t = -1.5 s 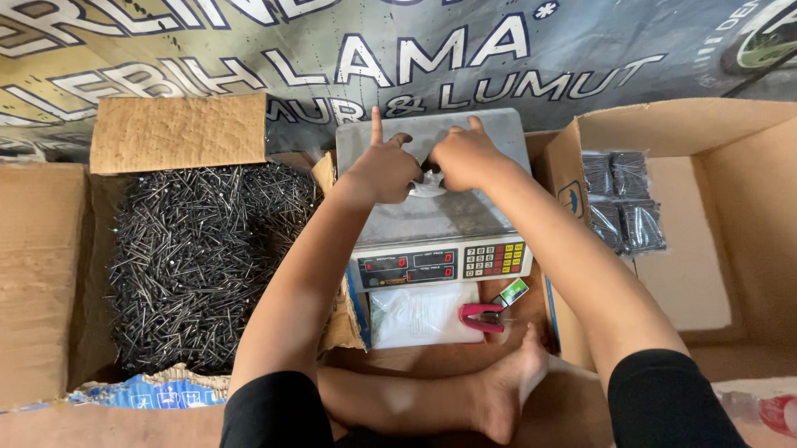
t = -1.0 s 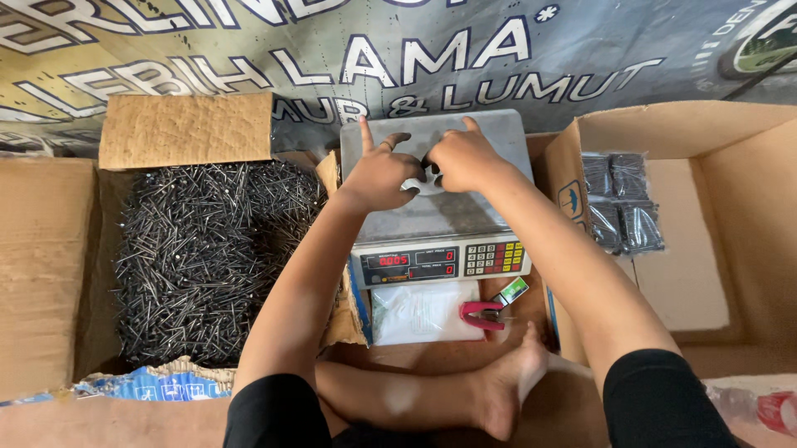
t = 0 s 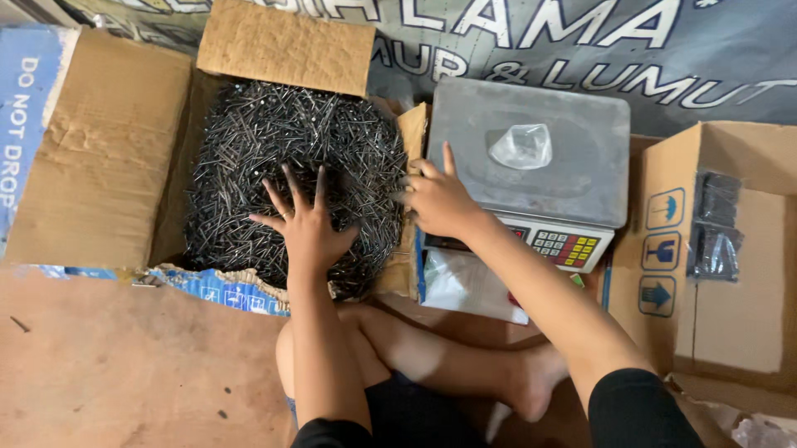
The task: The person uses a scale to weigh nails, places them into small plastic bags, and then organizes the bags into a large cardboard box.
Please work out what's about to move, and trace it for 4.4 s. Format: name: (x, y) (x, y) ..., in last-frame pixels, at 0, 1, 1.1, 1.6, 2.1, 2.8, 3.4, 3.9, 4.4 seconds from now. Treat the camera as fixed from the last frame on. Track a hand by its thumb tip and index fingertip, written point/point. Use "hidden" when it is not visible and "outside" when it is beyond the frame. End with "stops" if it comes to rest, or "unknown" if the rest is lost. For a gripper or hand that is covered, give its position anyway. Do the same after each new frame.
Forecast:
left hand: (357, 232)/(323, 167) (358, 214)/(319, 156) (359, 214)/(320, 156) (355, 204)/(320, 159) (349, 190)/(355, 177) (352, 189)/(357, 173) (348, 186)/(358, 169) (344, 201)/(356, 182) (329, 189)/(323, 163)
right hand: (412, 213)/(401, 199) (362, 247)/(368, 234) (364, 245)/(372, 237) (373, 238)/(381, 230) (358, 197)/(359, 186) (364, 212)/(352, 193) (357, 200)/(347, 191) (357, 213)/(361, 203) (365, 195)/(361, 186)

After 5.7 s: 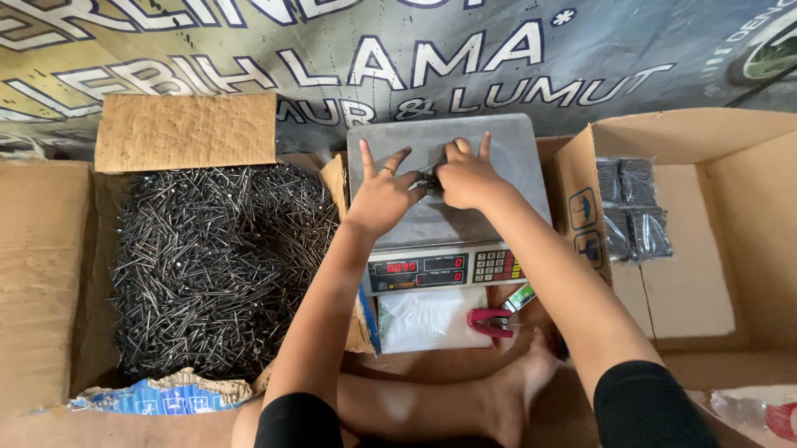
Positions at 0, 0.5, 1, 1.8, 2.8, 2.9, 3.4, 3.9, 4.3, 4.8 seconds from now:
small clear plastic bag: (430, 185) (430, 185) (440, 192) (433, 194) (432, 192) (433, 193) (441, 195) (446, 189) stops
left hand: (410, 193)/(422, 192) (404, 194)/(419, 193) (412, 188)/(430, 187) (407, 190)/(418, 191) (416, 184)/(426, 187) (421, 187)/(429, 185) (426, 194)/(431, 183) (433, 202)/(441, 184) (358, 282)/(339, 240) (299, 303)/(249, 252)
right hand: (448, 189)/(452, 186) (443, 190)/(446, 183) (460, 190)/(458, 178) (433, 189)/(431, 183) (447, 196)/(444, 190) (447, 191)/(444, 186) (456, 187)/(456, 178) (454, 185)/(459, 177) (530, 236)/(540, 212) (498, 258)/(502, 241)

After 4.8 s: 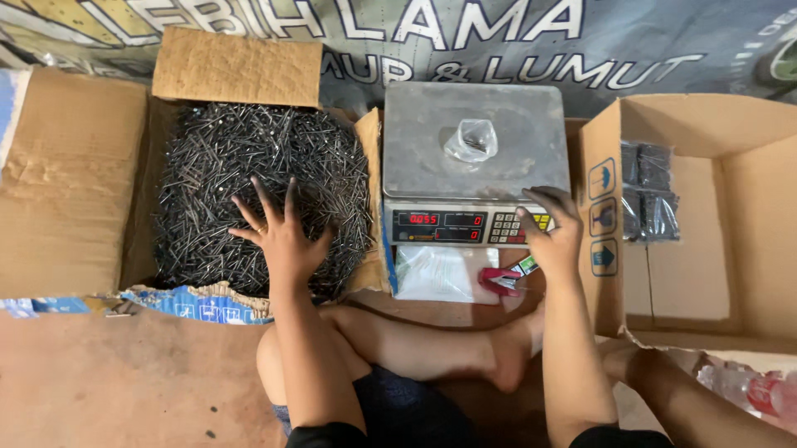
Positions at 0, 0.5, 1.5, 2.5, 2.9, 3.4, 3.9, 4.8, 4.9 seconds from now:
bunch of dark nails: hidden hidden hidden (329, 182) (326, 182) (330, 205) (331, 189) (327, 192) (323, 196)
left hand: (333, 232)/(293, 178) (302, 204)/(269, 172) (304, 199)/(265, 173) (319, 199)/(318, 183) (312, 203)/(318, 185) (277, 192)/(283, 190) (315, 189)/(322, 188) (306, 188)/(321, 190) (292, 179)/(312, 180)
right hand: (519, 210)/(526, 192) (354, 237)/(353, 223) (319, 221)/(328, 210) (327, 196)/(337, 193) (332, 196)/(332, 185) (330, 222)/(334, 212) (341, 200)/(337, 197) (329, 205)/(331, 197) (328, 212)/(336, 206)

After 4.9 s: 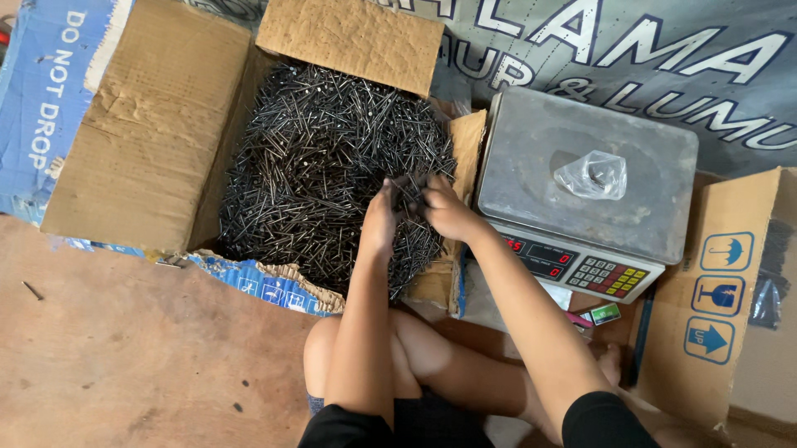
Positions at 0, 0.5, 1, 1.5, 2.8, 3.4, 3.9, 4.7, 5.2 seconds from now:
bunch of dark nails: (410, 193) (408, 190) (404, 190) (411, 189) (597, 154) (597, 170) (595, 170) (593, 164) (600, 168)
left hand: (392, 172)/(403, 174) (390, 172)/(403, 164) (383, 179)/(393, 167) (393, 179)/(393, 167) (582, 180)/(587, 175) (575, 170)/(587, 169) (575, 161)/(583, 164) (578, 157)/(585, 159) (574, 168)/(570, 160)
right hand: (408, 210)/(415, 204) (409, 207)/(407, 195) (408, 207)/(401, 197) (403, 201)/(399, 187) (585, 164)/(593, 163) (603, 178)/(601, 167) (597, 184)/(602, 174) (587, 165)/(590, 165) (632, 185)/(632, 175)

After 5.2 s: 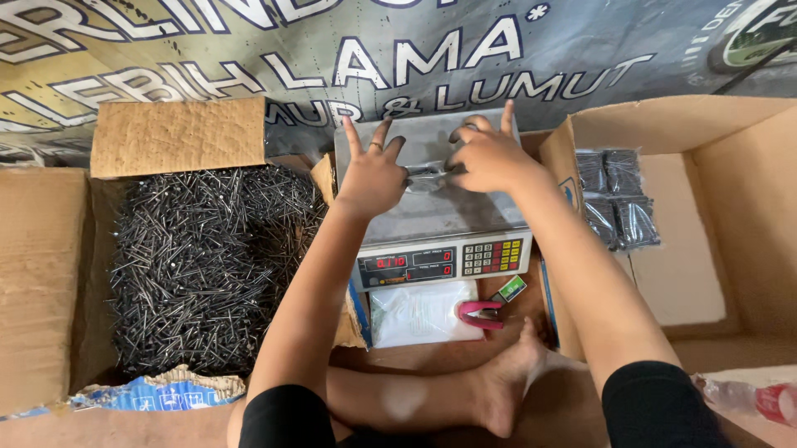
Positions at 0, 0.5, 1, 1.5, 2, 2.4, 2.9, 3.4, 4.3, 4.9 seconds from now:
small clear plastic bag: (426, 179) (435, 182) (430, 184) (435, 178) (437, 185) (436, 183) (444, 180) (447, 180) (443, 176) (440, 181)
left hand: (405, 182)/(402, 175) (410, 187)/(412, 183) (407, 189)/(406, 179) (412, 177)/(411, 173) (407, 183)/(409, 180) (414, 179)/(415, 175) (425, 178)/(424, 174) (424, 178)/(422, 175) (418, 179)/(418, 174) (424, 173)/(418, 173)
right hand: (454, 180)/(455, 170) (467, 176)/(469, 172) (441, 175)/(447, 172) (458, 174)/(468, 180) (461, 180)/(467, 174) (454, 178)/(460, 168) (466, 171)/(458, 162) (481, 168)/(484, 176) (453, 160)/(472, 165) (449, 175)/(454, 160)

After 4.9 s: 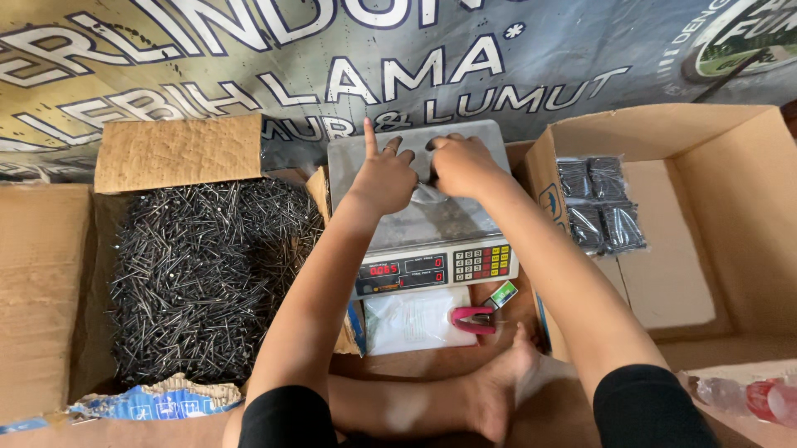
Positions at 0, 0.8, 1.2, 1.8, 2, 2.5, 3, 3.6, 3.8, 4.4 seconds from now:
left hand: (412, 183)/(406, 183) (406, 185)/(401, 187) (411, 187)/(406, 180) (343, 272)/(323, 241) (297, 305)/(257, 268) (286, 301)/(234, 260) (296, 292)/(250, 255) (293, 289)/(251, 256) (292, 289)/(251, 258) (250, 280)/(236, 262)
right hand: (436, 184)/(440, 170) (438, 187)/(432, 181) (449, 180)/(445, 172) (538, 232)/(544, 217) (517, 242)/(525, 225) (372, 292)/(362, 274) (318, 291)/(302, 285) (312, 296)/(301, 293) (316, 295)/(311, 293) (317, 280)/(311, 275)

